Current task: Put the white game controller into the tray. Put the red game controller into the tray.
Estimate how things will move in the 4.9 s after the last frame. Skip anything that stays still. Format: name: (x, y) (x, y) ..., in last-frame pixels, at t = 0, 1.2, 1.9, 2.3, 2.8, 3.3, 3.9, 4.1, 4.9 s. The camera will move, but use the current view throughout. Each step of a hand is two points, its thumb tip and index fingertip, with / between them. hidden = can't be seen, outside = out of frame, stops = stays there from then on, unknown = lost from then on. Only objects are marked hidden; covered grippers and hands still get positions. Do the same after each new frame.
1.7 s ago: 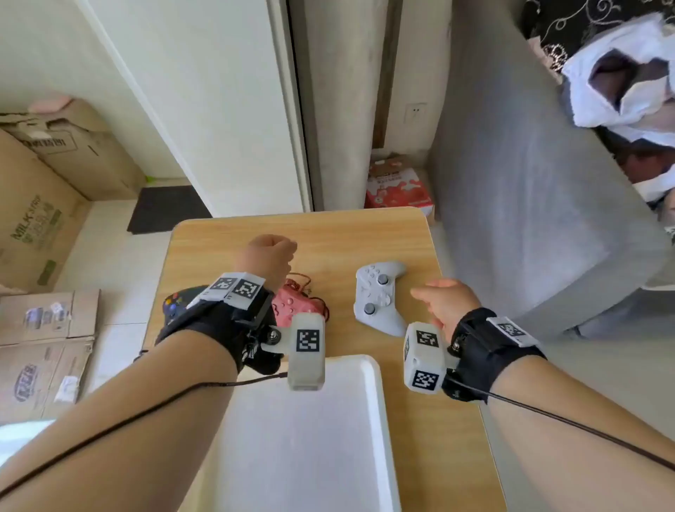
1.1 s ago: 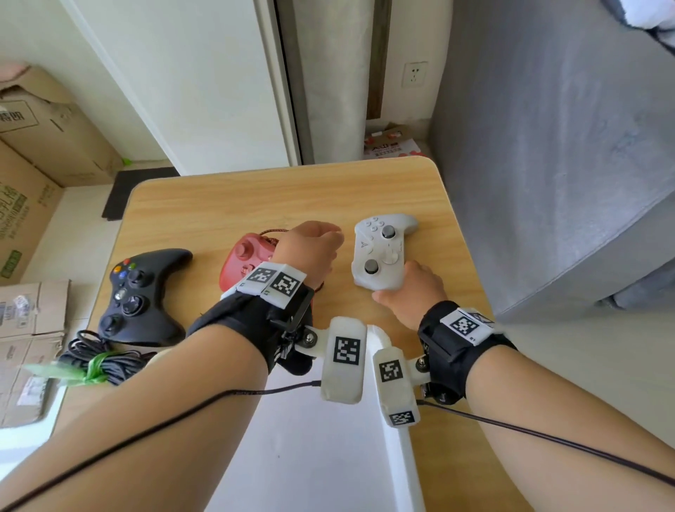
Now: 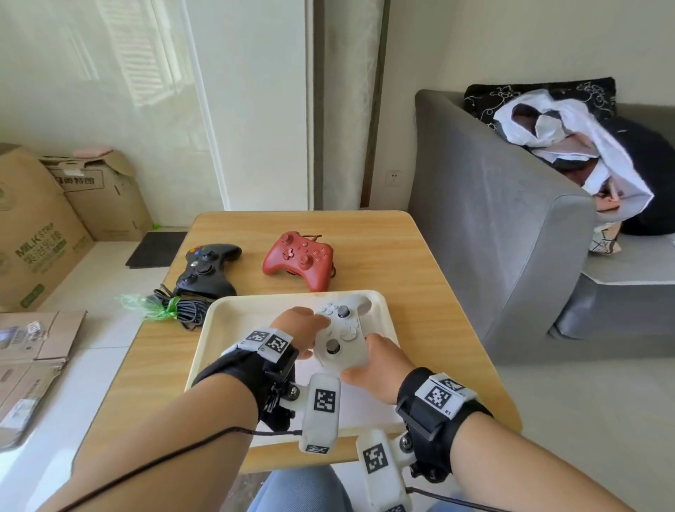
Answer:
white game controller: (342, 334) (343, 356) (343, 356) (343, 356) (343, 356) (343, 356) hidden hidden hidden
red game controller: (299, 259) (301, 258) (301, 235) (283, 208) (274, 280) (279, 320) (279, 338) (283, 337) (290, 358)
left hand: (329, 322)/(326, 331) (288, 265)/(277, 261) (244, 234)/(236, 243) (211, 225)/(237, 247) (175, 255)/(230, 286) (252, 312)/(258, 306) (264, 328)/(260, 355) (266, 322)/(245, 334) (260, 320)/(257, 353)
right hand: (340, 373)/(357, 356) (305, 269)/(333, 258) (314, 248)/(322, 212) (310, 229)/(310, 185) (301, 291)/(284, 248) (293, 314)/(271, 279) (283, 303)/(273, 291) (292, 301)/(288, 292) (273, 303)/(278, 300)

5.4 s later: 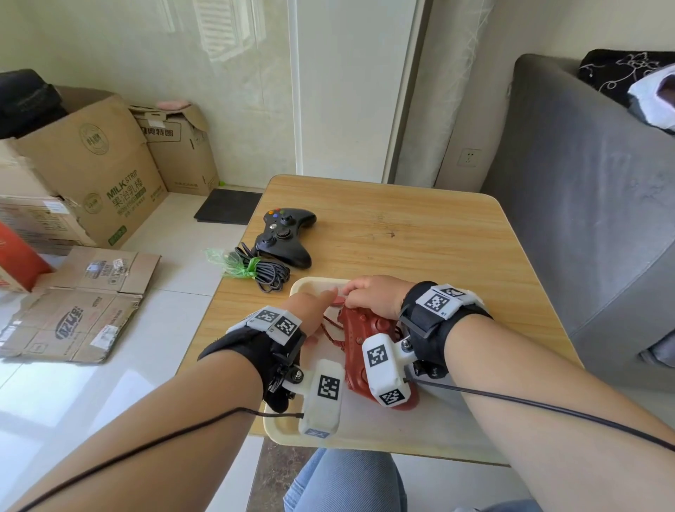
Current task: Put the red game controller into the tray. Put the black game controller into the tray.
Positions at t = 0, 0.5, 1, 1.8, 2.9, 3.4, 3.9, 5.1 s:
black game controller: (283, 234) (283, 234) (283, 234) (286, 230) (276, 259) (317, 308) (319, 316) (327, 291)
white plastic tray: (385, 378) (385, 378) (385, 378) (385, 378) (385, 378) (385, 378) (385, 378) (375, 364)
left hand: (334, 285)/(329, 309) (323, 271)/(313, 281) (261, 249)/(236, 237) (300, 238)/(261, 253) (300, 258)/(271, 261) (341, 311)/(309, 307) (337, 329)/(287, 327) (317, 317)/(291, 336)
right hand: (345, 302)/(337, 299) (338, 295)/(339, 284) (312, 312)/(322, 284) (321, 303)/(319, 288) (321, 323)/(335, 311) (354, 313)/(354, 301) (347, 321)/(347, 301) (465, 355)/(475, 352)

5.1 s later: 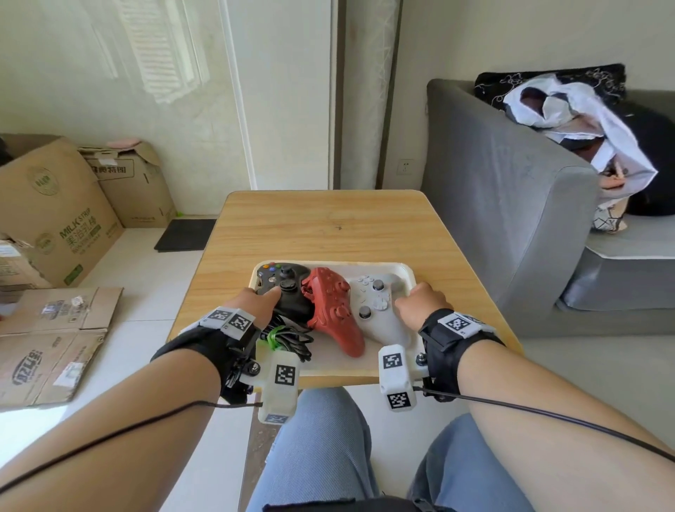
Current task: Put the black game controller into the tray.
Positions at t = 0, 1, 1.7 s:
white plastic tray: (331, 320) (325, 275) (329, 250)
left hand: (279, 289)/(260, 312) (280, 246)/(273, 264) (287, 224)/(267, 230)
right hand: (398, 299)/(409, 300) (379, 271)/(383, 257) (375, 245)/(383, 234)

